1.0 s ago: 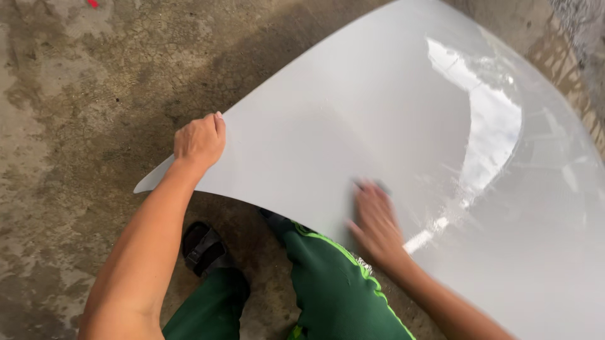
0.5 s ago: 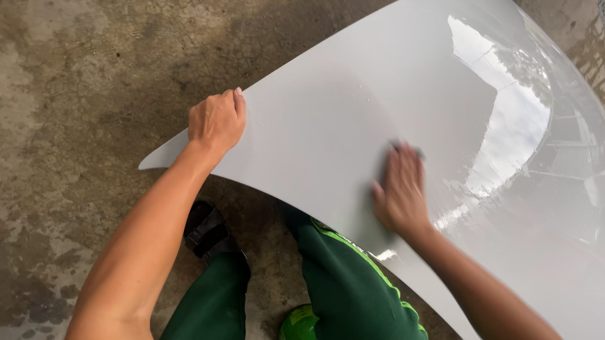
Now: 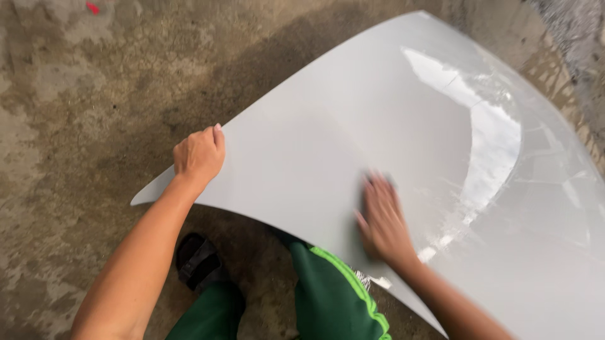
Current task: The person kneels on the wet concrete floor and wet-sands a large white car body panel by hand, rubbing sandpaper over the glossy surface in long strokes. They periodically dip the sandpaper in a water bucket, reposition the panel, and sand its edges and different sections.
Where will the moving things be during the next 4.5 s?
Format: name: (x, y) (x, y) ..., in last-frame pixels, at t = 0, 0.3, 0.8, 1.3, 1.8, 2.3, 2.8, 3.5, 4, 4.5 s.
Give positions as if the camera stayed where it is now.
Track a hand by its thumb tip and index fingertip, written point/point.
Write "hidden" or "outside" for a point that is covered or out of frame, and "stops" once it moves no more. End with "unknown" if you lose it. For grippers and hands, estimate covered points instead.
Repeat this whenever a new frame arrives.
small dark sandpaper piece: (377, 184) (438, 242) (323, 56) (445, 223) (358, 87) (453, 181) (393, 95) (400, 70) (527, 160) (412, 45)
left hand: (220, 124)/(215, 139) (266, 117)/(244, 102) (279, 90)/(264, 102) (275, 94)/(261, 107) (275, 96)/(259, 108) (271, 96)/(256, 110) (272, 97)/(259, 112) (274, 100)/(260, 114) (279, 98)/(266, 115) (276, 99)/(261, 111)
right hand: (360, 215)/(374, 182) (411, 260)/(432, 231) (305, 83)/(318, 53) (415, 243)/(437, 214) (351, 125)/(359, 94) (429, 205)/(448, 177) (377, 126)/(391, 100) (380, 92)/(393, 67) (504, 168)/(524, 151) (390, 54)/(410, 37)

